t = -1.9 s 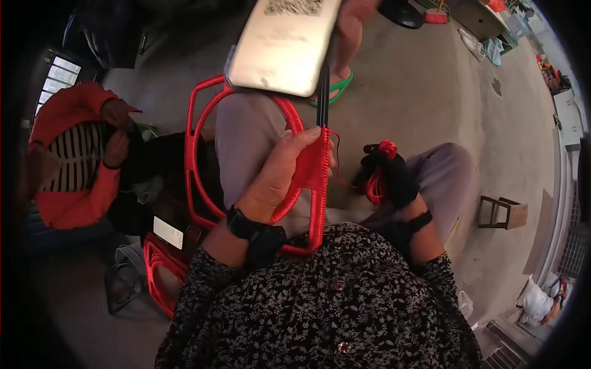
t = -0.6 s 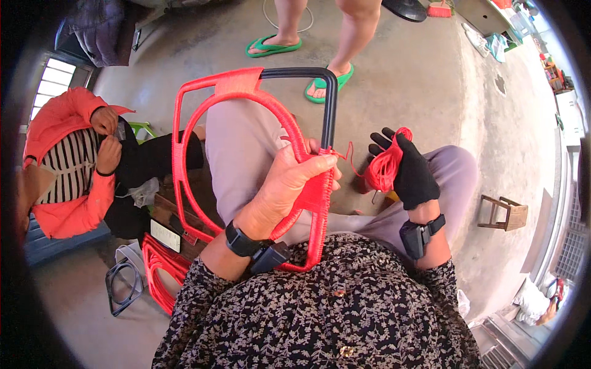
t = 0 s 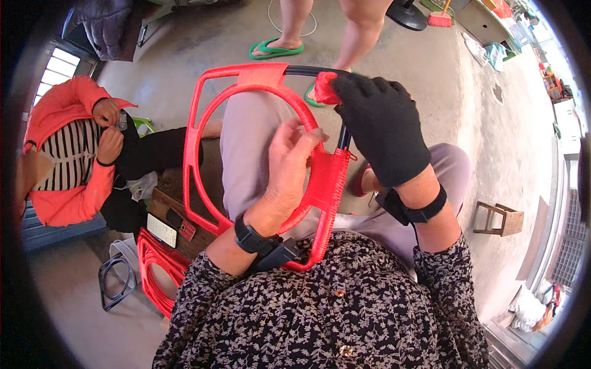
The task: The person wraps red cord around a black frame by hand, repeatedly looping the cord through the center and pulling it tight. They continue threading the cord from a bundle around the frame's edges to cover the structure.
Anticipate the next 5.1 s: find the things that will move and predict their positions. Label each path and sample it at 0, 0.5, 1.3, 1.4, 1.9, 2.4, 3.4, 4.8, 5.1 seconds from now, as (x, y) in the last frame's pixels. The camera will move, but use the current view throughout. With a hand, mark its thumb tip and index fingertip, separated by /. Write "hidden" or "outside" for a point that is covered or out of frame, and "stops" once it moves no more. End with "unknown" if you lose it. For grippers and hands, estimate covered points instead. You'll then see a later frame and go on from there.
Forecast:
black frame wrapped in red cord: (264, 159) (266, 157) (262, 156) (264, 158) (260, 157) (260, 158) (261, 156) (250, 155) (261, 159)
bundle of red cord: (327, 89) (308, 100) (441, 191) (415, 177) (365, 171) (379, 174) (370, 160) (472, 179) (503, 198)
left hand: (318, 132)/(313, 120) (324, 132)/(332, 122) (331, 146)/(331, 132) (333, 149)/(332, 134) (331, 148)/(330, 135) (330, 148)/(327, 137) (333, 146)/(329, 135) (326, 139)/(324, 140) (350, 141)/(349, 144)
right hand: (349, 105)/(346, 83) (365, 127)/(385, 94) (459, 172)/(439, 158) (417, 159)/(411, 143) (341, 159)/(343, 150) (362, 156)/(362, 142) (347, 152)/(351, 141) (435, 163)/(423, 154) (446, 196)/(436, 185)

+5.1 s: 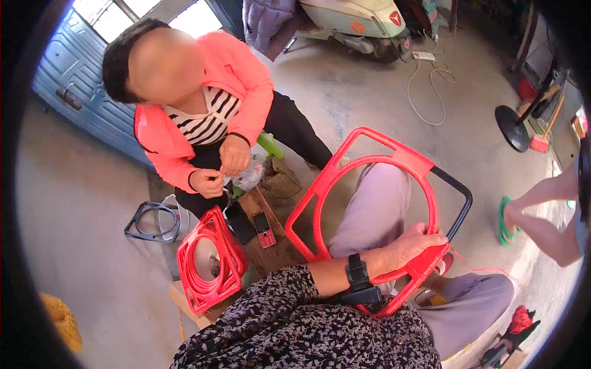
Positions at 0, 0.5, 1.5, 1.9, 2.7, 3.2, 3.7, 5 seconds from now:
black frame wrapped in red cord: (379, 220) (385, 220) (391, 224) (394, 226) (398, 224) (396, 222) (395, 219) (401, 223)
bundle of red cord: (521, 321) (450, 240) (490, 248) (477, 285) (461, 253) (471, 277) (470, 266) (496, 308)
left hand: (445, 237)/(443, 238) (444, 227)/(443, 221) (442, 234)/(443, 222) (444, 236)/(443, 240) (445, 240)/(442, 233) stops
right hand: (482, 307)/(479, 296) (435, 247)/(434, 233) (485, 250)/(487, 236) (498, 278)/(496, 270) (471, 235)/(462, 223) (496, 257)/(486, 260) (495, 247)/(487, 249) (521, 292)/(513, 280)

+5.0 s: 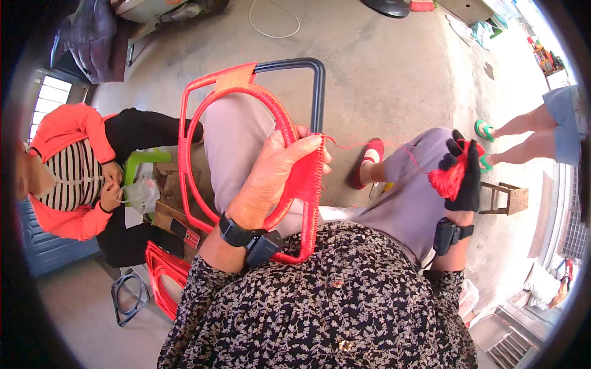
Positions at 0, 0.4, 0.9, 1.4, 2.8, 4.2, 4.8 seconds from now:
black frame wrapped in red cord: (252, 153) (324, 117) (416, 132) (304, 125) (329, 139) stops
bundle of red cord: (453, 173) (443, 182) (431, 181) (424, 171) (397, 166) (386, 127) (385, 185)
left hand: (316, 137)/(314, 134) (380, 165)/(377, 147) (414, 241)/(427, 167) (315, 137)/(314, 104) (330, 167)/(331, 143) (299, 129)/(299, 120) (268, 181)/(278, 189)
right hand: (473, 144)/(455, 135) (467, 161)/(452, 147) (450, 157)/(440, 147) (441, 147)/(430, 137) (409, 138)/(388, 126) (413, 118)/(390, 100) (374, 185)/(370, 174)

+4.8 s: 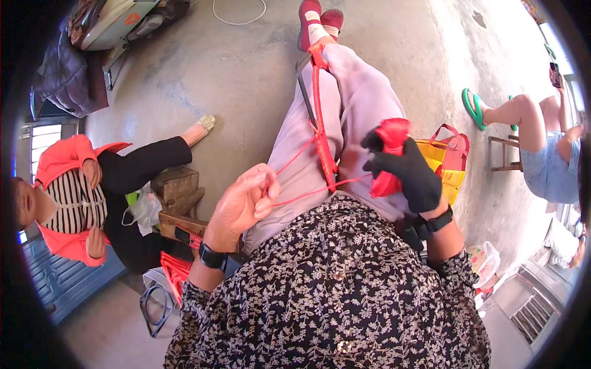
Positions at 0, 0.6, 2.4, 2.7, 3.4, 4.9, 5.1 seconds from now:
bundle of red cord: (390, 155) (389, 136) (528, 164) (437, 123) (386, 82) (257, 154) (298, 144)
left hand: (258, 170)/(270, 177) (257, 202)/(269, 213) unknown
right hand: (376, 157)/(371, 144) (386, 113)/(371, 107) (492, 40)/(466, 28) (424, 93)/(416, 76) (374, 57)/(374, 63) (367, 222)/(355, 205) (373, 231)/(359, 221)

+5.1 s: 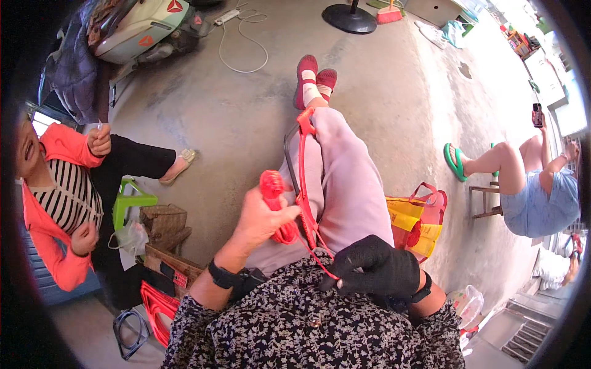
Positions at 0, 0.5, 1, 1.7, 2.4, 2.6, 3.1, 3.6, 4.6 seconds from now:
bundle of red cord: (278, 208) (238, 168) (286, 195) (400, 240) (342, 218) (373, 201) (326, 176) (231, 171) (180, 225)
left hand: (294, 208)/(287, 200) (245, 178)/(235, 153) (283, 181)/(289, 179) (281, 197)/(312, 216) (262, 258)/(266, 268) (258, 239)/(264, 256) (283, 181)/(290, 165) (220, 153)/(231, 151) (186, 213)/(180, 209)
right hand: (338, 290)/(327, 281) (354, 142)/(357, 132) (301, 173)/(301, 161) (421, 214)/(375, 216) (334, 191)/(323, 193) (380, 171)/(368, 170) (326, 177)/(329, 150) (321, 191)/(329, 152) (350, 249)/(343, 251)

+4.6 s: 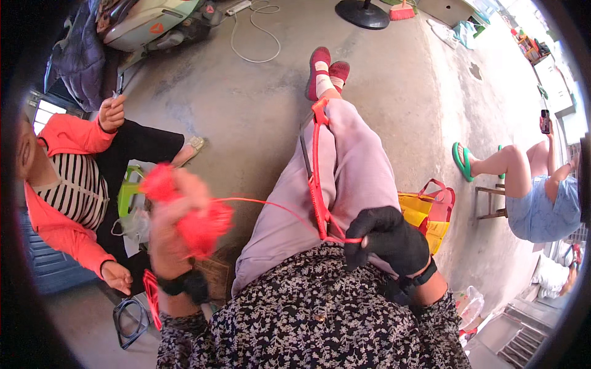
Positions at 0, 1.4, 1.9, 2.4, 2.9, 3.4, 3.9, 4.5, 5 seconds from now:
bundle of red cord: (187, 210) (375, 169) (469, 272) (402, 211) (321, 193) (328, 154) (226, 173) (283, 195) (248, 146)
left hand: (195, 198)/(189, 194) (300, 196)/(302, 195) (272, 170)/(296, 196) (252, 190)/(276, 196) (254, 242)/(258, 249) (298, 166)/(303, 150) (191, 141)/(221, 141) (300, 192)/(292, 183) (260, 157)/(255, 144)
right hand: (363, 238)/(356, 241) (382, 141)/(365, 135) (285, 89)/(270, 56) (397, 208)/(394, 193) (315, 196)/(321, 179) (338, 168)/(337, 140) (305, 173)/(318, 116) (358, 276)/(345, 271) (362, 145)/(359, 132)

